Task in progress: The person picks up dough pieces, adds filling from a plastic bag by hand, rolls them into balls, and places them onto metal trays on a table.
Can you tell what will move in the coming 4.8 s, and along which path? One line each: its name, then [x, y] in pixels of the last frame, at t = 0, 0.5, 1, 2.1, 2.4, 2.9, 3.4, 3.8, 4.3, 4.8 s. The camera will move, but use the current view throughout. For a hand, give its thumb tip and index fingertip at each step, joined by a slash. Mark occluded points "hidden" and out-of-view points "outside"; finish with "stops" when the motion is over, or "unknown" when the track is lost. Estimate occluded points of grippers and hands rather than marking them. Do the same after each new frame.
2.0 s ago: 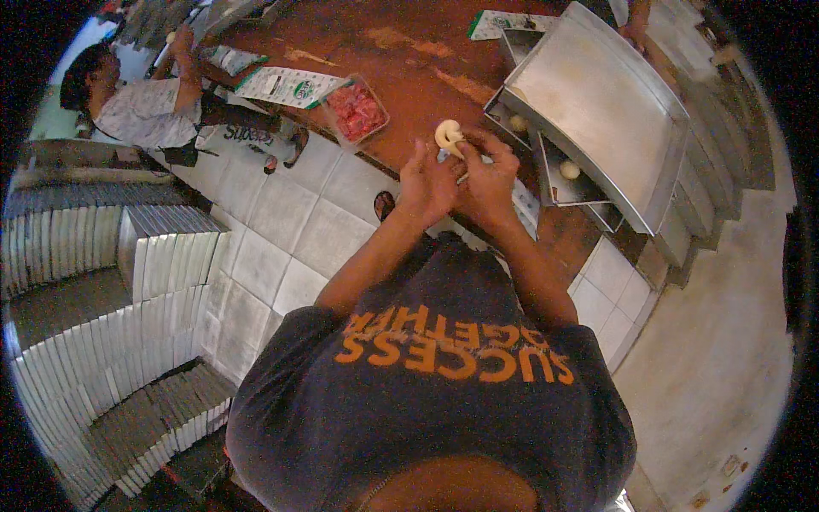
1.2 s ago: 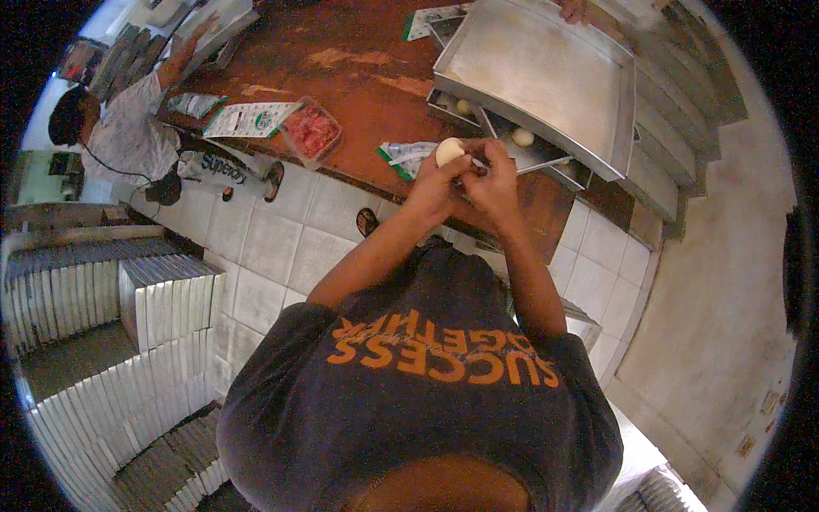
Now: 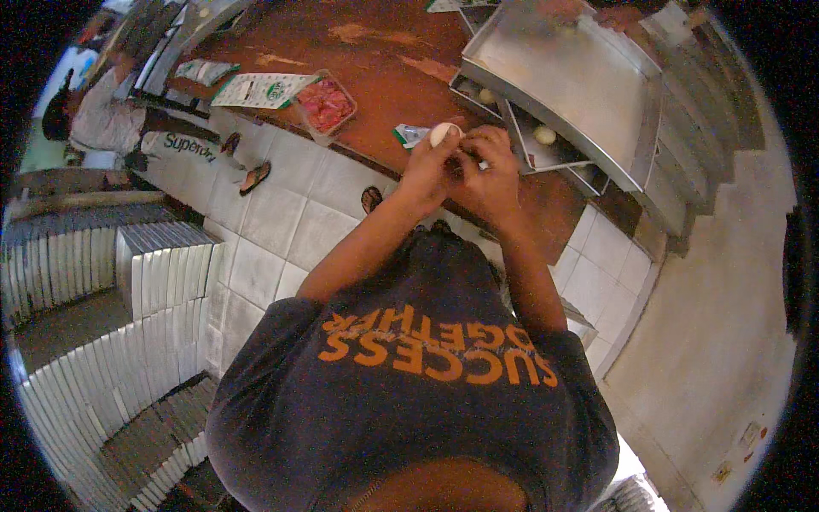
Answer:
pale dough ball: [444, 136] [471, 138] [467, 131] [509, 163] [501, 167] [493, 158] [508, 144] [516, 47] [483, 33] [487, 28]
large square metal tray: [566, 84] [566, 84] [566, 84] [566, 84] [566, 84] [566, 84] [582, 75] [621, 51] [609, 42] [589, 39]
left hand: [455, 132]/[461, 129] [469, 140]/[480, 141] [468, 135]/[473, 128] [488, 166]/[499, 138] [486, 166]/[487, 133] [481, 159]/[479, 128] [503, 65]/[493, 52] outside outside [536, 1]/outside
right hand: [459, 154]/[464, 142] [479, 157]/[484, 146] [480, 143]/[483, 138] [519, 152]/[496, 144] [507, 159]/[488, 149] [501, 158]/[483, 153] [520, 156]/[507, 153] [518, 59]/[524, 57] [491, 57]/[489, 45] [488, 40]/[493, 29]

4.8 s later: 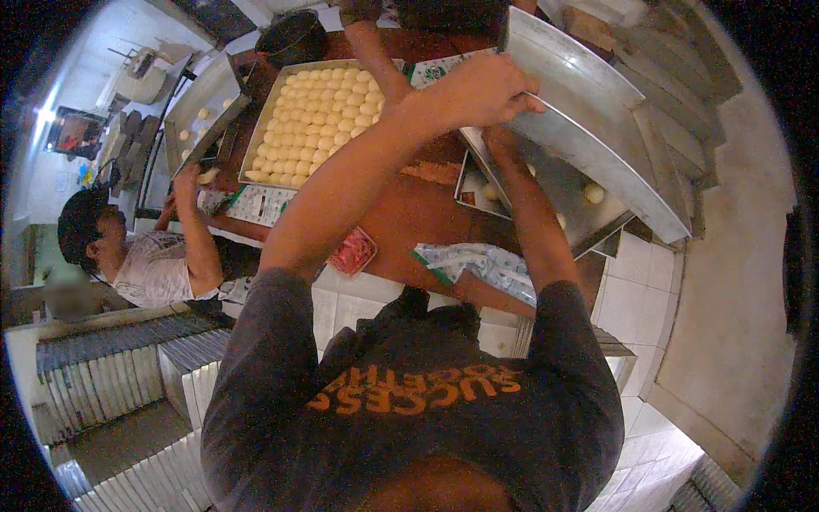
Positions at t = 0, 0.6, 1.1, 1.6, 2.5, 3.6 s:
large square metal tray: [589, 118] [584, 144] [572, 160] [572, 148] stops
left hand: [536, 108]/[529, 95] [509, 187]/[501, 179] [483, 223]/[487, 201] [408, 307]/[402, 299] [417, 291]/[415, 287] [404, 307]/[404, 306]
right hand: [481, 122]/[482, 106] [560, 326]/[565, 320] [549, 307]/[552, 299] [511, 296]/[514, 289] [526, 294]/[531, 288] [520, 289]/[522, 281]

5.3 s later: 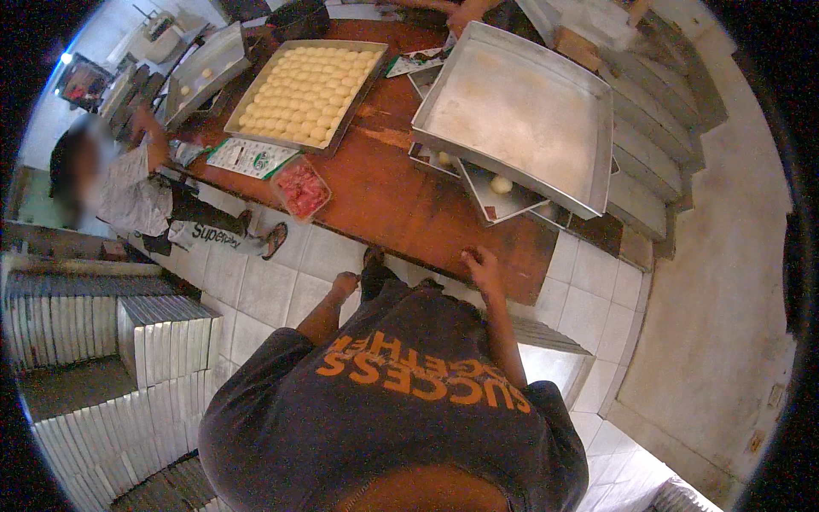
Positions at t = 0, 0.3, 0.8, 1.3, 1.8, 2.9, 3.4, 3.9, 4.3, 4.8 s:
pale dough ball: hidden hidden hidden hidden hidden [414, 234] [398, 208] [378, 223] [328, 268] [350, 213]
green and white plastic filling bag: [431, 43] [431, 43] [431, 43] [431, 43] [431, 43] [431, 43] [431, 43] [431, 43] [352, 147] [410, 204]
left hand: [358, 280]/[360, 280] [359, 279]/[361, 283] [311, 222]/[310, 220] [334, 144]/[333, 142] [332, 144]/[330, 141] [403, 218]/[419, 221] [401, 215]/[398, 207] [382, 225]/[378, 222] [332, 262]/[334, 265] [357, 219]/[350, 213]
right hand: [464, 253]/[467, 248] [460, 257]/[465, 252] [427, 242]/[433, 241] [433, 248]/[440, 243] [443, 259]/[447, 255] [421, 230]/[426, 219] [484, 260]/[488, 249] [383, 210]/[412, 170] [370, 186]/[382, 150] [451, 240]/[453, 205]

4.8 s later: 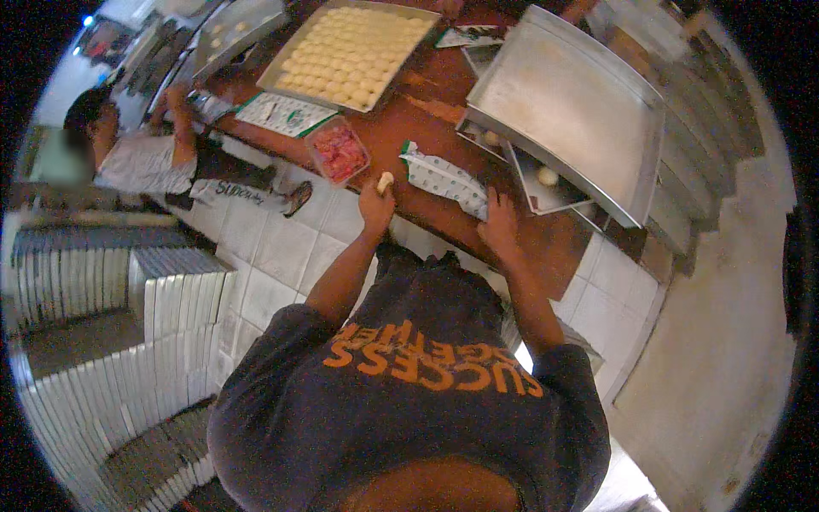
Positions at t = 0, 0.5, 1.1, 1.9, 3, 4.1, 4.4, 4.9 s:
pale dough ball: [385, 182] [411, 191] [416, 188] [392, 144] [399, 154] [518, 198] [526, 199] [507, 179]
green and white plastic filling bag: [448, 180] [459, 191] [456, 190] [451, 191] [450, 200] [477, 221] stops
left hand: [392, 189]/[385, 182] [409, 208]/[407, 196] [414, 202]/[415, 191] [392, 139]/[393, 143] [386, 147]/[399, 146] [529, 193]/[530, 179] [532, 203]/[525, 187] [527, 184]/[525, 173]
right hand: [486, 224]/[493, 189] [467, 216]/[483, 184] [470, 217]/[474, 189] [461, 200]/[458, 174] [455, 208]/[453, 186] [521, 213]/[528, 201] [528, 216]/[541, 200] [521, 194]/[529, 186]

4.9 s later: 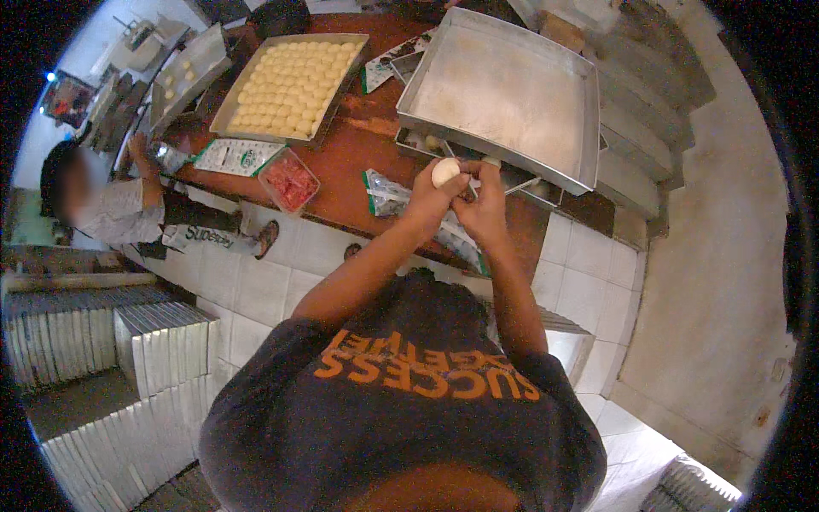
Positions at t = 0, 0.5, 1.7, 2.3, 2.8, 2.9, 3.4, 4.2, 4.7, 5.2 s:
pale dough ball: [445, 173] [474, 174] [441, 173] [450, 171] [473, 182] [470, 177] [420, 187] [447, 109] stops
green and white plastic filling bag: [416, 214] [416, 214] [416, 214] [416, 214] [416, 214] [416, 214] [416, 214] [416, 214] [416, 214] [395, 191]
left hand: [465, 172]/[463, 163] [484, 178]/[483, 166] [452, 179]/[457, 173] [453, 181]/[453, 156] [452, 180]/[465, 163] [456, 175]/[465, 161] [366, 176]/[336, 144] [286, 165]/[284, 155] [315, 138]/[309, 131] [329, 187]/[329, 172]
right hand: [462, 184]/[468, 175] [479, 190]/[492, 176] [457, 188]/[463, 180] [486, 190]/[495, 181] [496, 169]/[481, 160] [495, 168]/[473, 158] [427, 174]/[416, 169] [456, 105]/[460, 104] [418, 237]/[425, 238] [411, 215]/[414, 191]

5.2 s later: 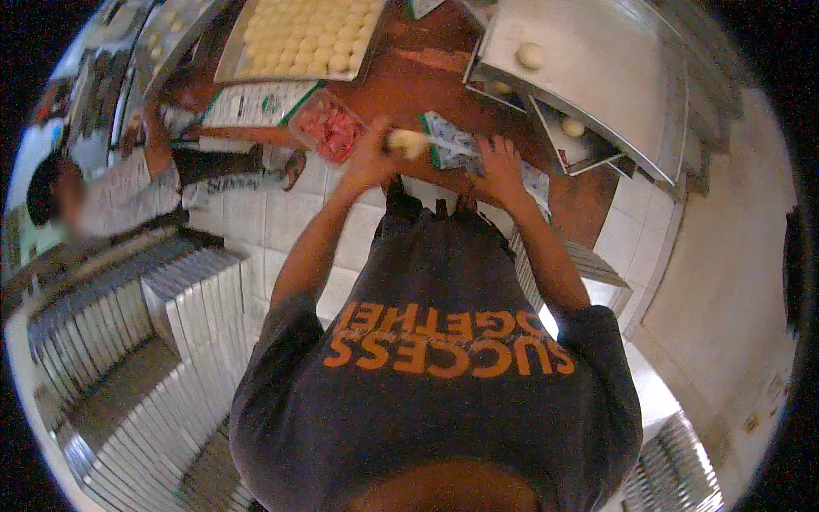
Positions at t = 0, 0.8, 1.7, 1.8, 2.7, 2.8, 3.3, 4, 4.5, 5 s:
pale dough ball: [408, 142] [418, 120] [412, 90] [414, 87] [565, 162] [576, 159] [560, 164] [540, 152] [556, 160] [555, 155]
left hand: [386, 139]/[384, 121] [416, 121]/[420, 120] [379, 111]/[409, 92] [389, 115]/[419, 90] [587, 165]/[584, 160] [587, 161]/[586, 157] [579, 169]/[577, 148] [548, 152]/[556, 147] [566, 166]/[565, 158] [560, 170]/[555, 153]
right hand: [478, 166]/[483, 141] [492, 162]/[473, 135] [430, 106]/[429, 81] [434, 106]/[431, 85] [573, 181]/[582, 169] [582, 183]/[590, 173] [566, 177]/[578, 169] [555, 177]/[566, 165] [566, 178]/[578, 168] [571, 184]/[581, 171]

